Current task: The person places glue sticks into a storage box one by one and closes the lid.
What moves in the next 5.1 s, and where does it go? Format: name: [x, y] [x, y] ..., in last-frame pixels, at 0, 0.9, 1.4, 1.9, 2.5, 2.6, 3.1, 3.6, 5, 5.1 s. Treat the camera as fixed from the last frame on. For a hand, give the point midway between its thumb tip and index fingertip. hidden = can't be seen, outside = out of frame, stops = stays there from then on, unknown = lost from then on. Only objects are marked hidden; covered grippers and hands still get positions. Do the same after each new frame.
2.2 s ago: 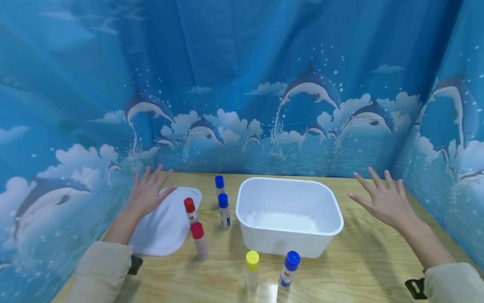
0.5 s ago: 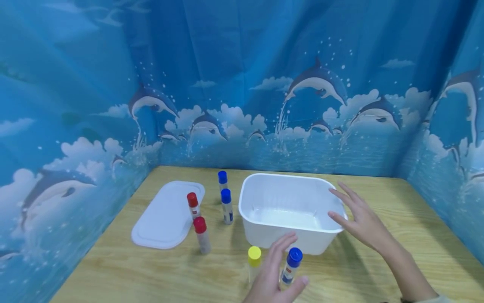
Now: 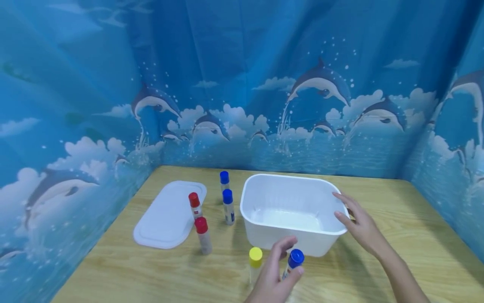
white glue stick with blue cap and base: [293, 265] [293, 267] [294, 268] [297, 269] [311, 262] [312, 259] [320, 232] [314, 202] [311, 211] [312, 212]
left hand: [300, 251] [300, 253] [301, 254] [304, 255] [319, 243] [321, 239] [328, 208] [322, 181] [316, 199] [317, 201]

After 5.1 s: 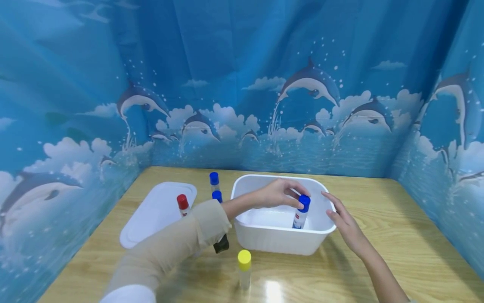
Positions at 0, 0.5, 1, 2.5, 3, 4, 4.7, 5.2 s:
white glue stick with blue cap and base: [301, 213] [302, 217] [304, 221] [309, 223] stops
left hand: [306, 202] [307, 206] [308, 215] [311, 212] [299, 192] [239, 257] [244, 258] [247, 256]

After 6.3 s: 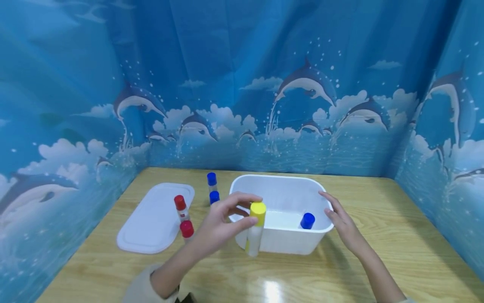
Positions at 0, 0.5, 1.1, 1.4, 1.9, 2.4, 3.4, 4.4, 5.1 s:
yellow-capped glue stick: [256, 229] [266, 209] [276, 193] [278, 193] [285, 201] [288, 210] [290, 219] stops
left hand: [259, 209] [269, 188] [280, 170] [283, 171] [290, 184] [292, 199] [292, 217] [292, 219] [293, 201]

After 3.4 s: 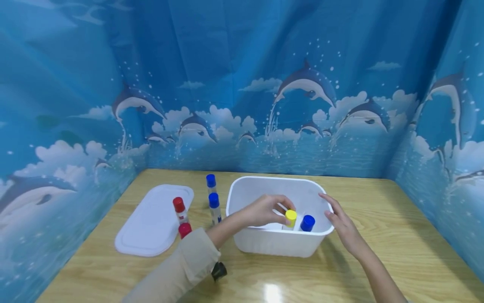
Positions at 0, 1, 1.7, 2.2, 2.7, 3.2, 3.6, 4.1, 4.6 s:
pale glue stick with crimson cap: [185, 230] [185, 230] [185, 230] [185, 230] [185, 230] [185, 230] [184, 244] [186, 243] [189, 234]
left hand: [292, 219] [292, 221] [293, 203] [244, 200] [180, 215] [184, 227] [185, 229] [187, 228] [190, 214]

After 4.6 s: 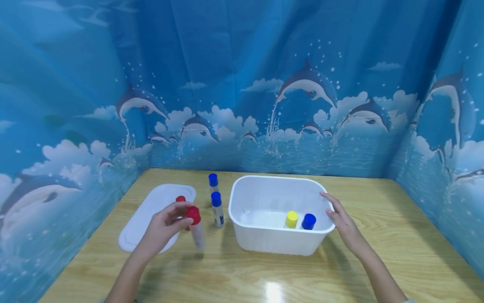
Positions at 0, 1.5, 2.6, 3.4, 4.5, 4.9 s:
pale glue stick with crimson cap: [197, 228] [229, 175] [271, 186] [272, 208] [273, 217] [273, 218]
left hand: [193, 213] [226, 154] [273, 168] [275, 195] [278, 214] [277, 217]

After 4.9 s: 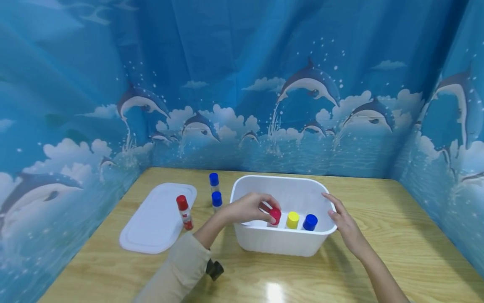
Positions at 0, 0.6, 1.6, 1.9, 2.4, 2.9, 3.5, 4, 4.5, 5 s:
slim blue-capped glue stick: [217, 204] [217, 204] [217, 204] [217, 204] [217, 204] [217, 204] [219, 208] [218, 203] [217, 186] [223, 170]
left hand: [278, 217] [277, 218] [278, 219] [279, 211] [244, 184] [218, 191] [218, 195] [218, 187] [217, 170] [223, 153]

